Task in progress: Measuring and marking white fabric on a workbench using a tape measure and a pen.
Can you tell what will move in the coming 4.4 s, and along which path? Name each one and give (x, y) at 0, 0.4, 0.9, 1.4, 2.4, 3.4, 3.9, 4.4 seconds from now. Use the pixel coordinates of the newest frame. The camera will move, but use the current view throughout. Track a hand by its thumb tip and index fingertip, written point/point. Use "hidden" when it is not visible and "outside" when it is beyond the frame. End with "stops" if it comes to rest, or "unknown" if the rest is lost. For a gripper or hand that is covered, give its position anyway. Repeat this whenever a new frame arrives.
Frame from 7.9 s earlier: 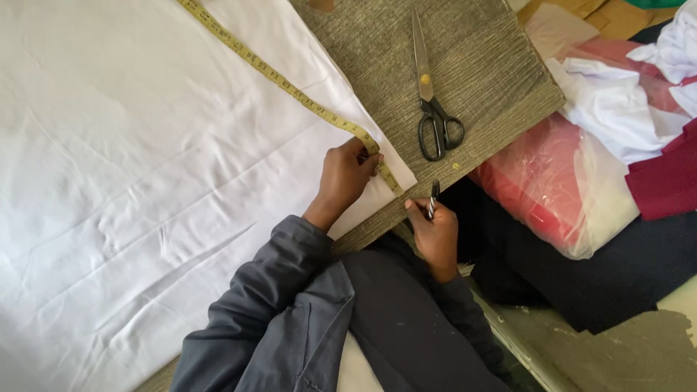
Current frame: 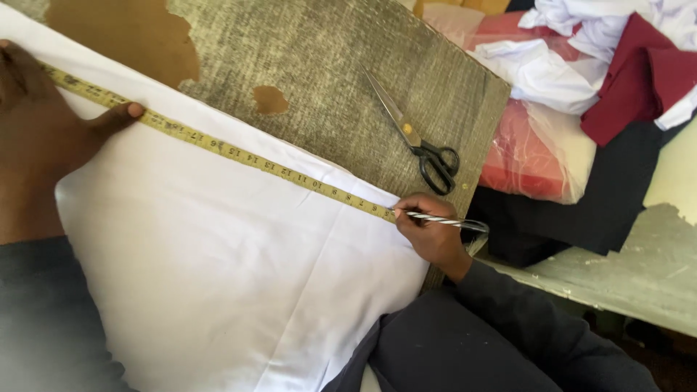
yellow tape measure: (212, 145) (184, 136) (189, 136) (196, 138) (202, 141) (187, 146) hidden hidden
black and white striped pen: (444, 221) (395, 205) (387, 193) (413, 190) (408, 197) (405, 206) (220, 322) (325, 200)
left hand: (144, 103)/outside (131, 107)/outside (132, 106)/outside (130, 104)/outside (132, 104)/outside (125, 115)/outside unknown
right hand: (396, 210)/(395, 210) (347, 197)/(350, 192) (340, 186)/(340, 185) (365, 188)/(367, 191) (359, 195)/(362, 190) (358, 196)/(360, 194) (204, 333)/(199, 327) (294, 212)/(291, 213)

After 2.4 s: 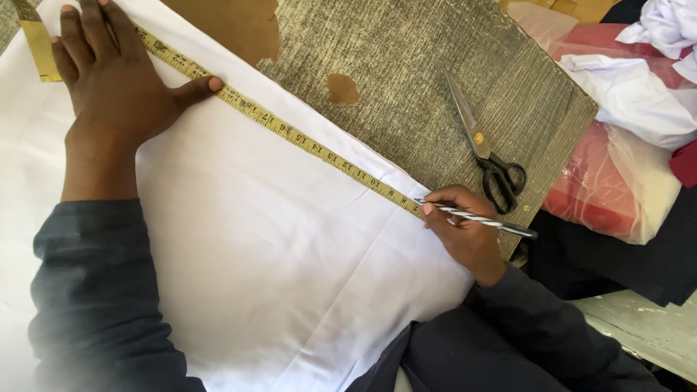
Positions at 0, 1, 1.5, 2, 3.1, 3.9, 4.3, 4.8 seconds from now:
yellow tape measure: (278, 126) (259, 127) hidden hidden (264, 125) (263, 123) (247, 116) (249, 122)
black and white striped pen: (477, 219) (469, 226) (259, 302) (380, 202) (447, 203) (449, 205) (404, 179) (403, 181)
right hand: (424, 207)/(427, 202) (420, 207)/(421, 204) (243, 309)/(240, 303) (347, 209)/(345, 209) (395, 194)/(395, 193) (398, 192)/(398, 189) (353, 176)/(352, 168) (352, 172)/(351, 172)

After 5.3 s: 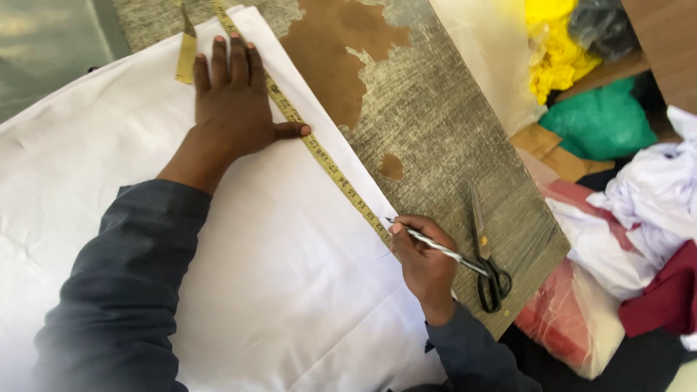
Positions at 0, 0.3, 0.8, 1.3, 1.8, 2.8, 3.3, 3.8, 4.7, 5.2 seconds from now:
yellow tape measure: (321, 156) (321, 153) (321, 154) (320, 155) (312, 145) (321, 150) (319, 149) (320, 150) (322, 159) (311, 142)
black and white striped pen: (439, 247) (406, 211) (402, 209) (418, 209) (368, 158) (400, 145) (387, 151) (383, 154) (360, 121) (362, 108)
left hand: (311, 131)/(250, 43) (309, 132)/(252, 41) (310, 129)/(248, 41) (311, 130)/(247, 39) (310, 129)/(248, 42) (315, 125)/(256, 50) (311, 126)/(255, 49) (312, 127)/(257, 51) (311, 126)/(252, 41) (301, 95)/(252, 44)
right hand: (395, 227)/(394, 221) (367, 197)/(368, 194) (365, 192)/(363, 190) (371, 192)/(372, 187) (324, 146)/(325, 144) (359, 133)/(357, 135) (342, 148)/(343, 150) (340, 150)/(340, 152) (315, 124)/(318, 124) (317, 111)/(321, 115)

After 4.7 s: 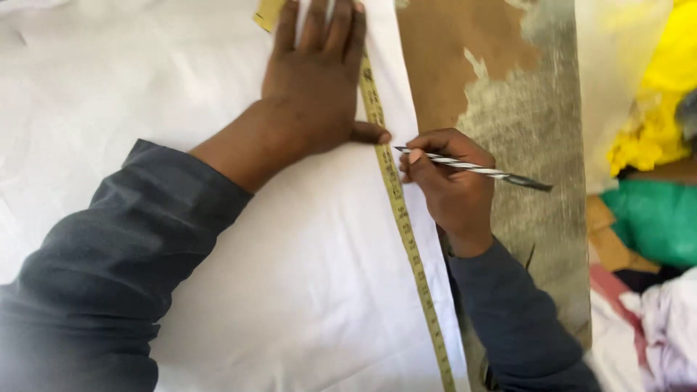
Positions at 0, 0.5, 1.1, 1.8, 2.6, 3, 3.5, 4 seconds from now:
yellow tape measure: (392, 183) (389, 161) (392, 155) (386, 155) (383, 143) stops
black and white striped pen: (474, 169) (475, 146) (473, 147) (472, 97) (458, 73) (480, 60) outside outside
left hand: (392, 137)/(361, 3) (399, 99)/(360, 7) (381, 111)/(361, 2) (384, 109)/outside (380, 106)/outside (382, 111)/outside (378, 118)/(348, 19) (380, 118)/(348, 17)
right hand: (412, 150)/(412, 148) (415, 128)/(413, 131) (415, 126)/(412, 126) (406, 78)/(408, 78) (393, 70)/(392, 69) (405, 49)/(410, 54) outside/(387, 8) (385, 6)/(384, 11)

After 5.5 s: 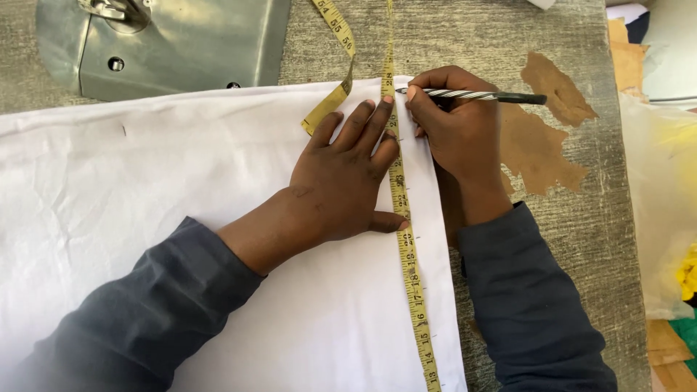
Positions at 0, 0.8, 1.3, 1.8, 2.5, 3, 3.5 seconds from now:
yellow tape measure: (407, 250) (414, 285) outside outside outside outside outside
black and white striped pen: (472, 95) (555, 96) outside outside outside outside outside
left hand: (404, 226)/(385, 146) (413, 230)/(428, 211) outside unknown
right hand: (412, 87)/(414, 90) (529, 71)/(486, 90) outside outside outside outside outside

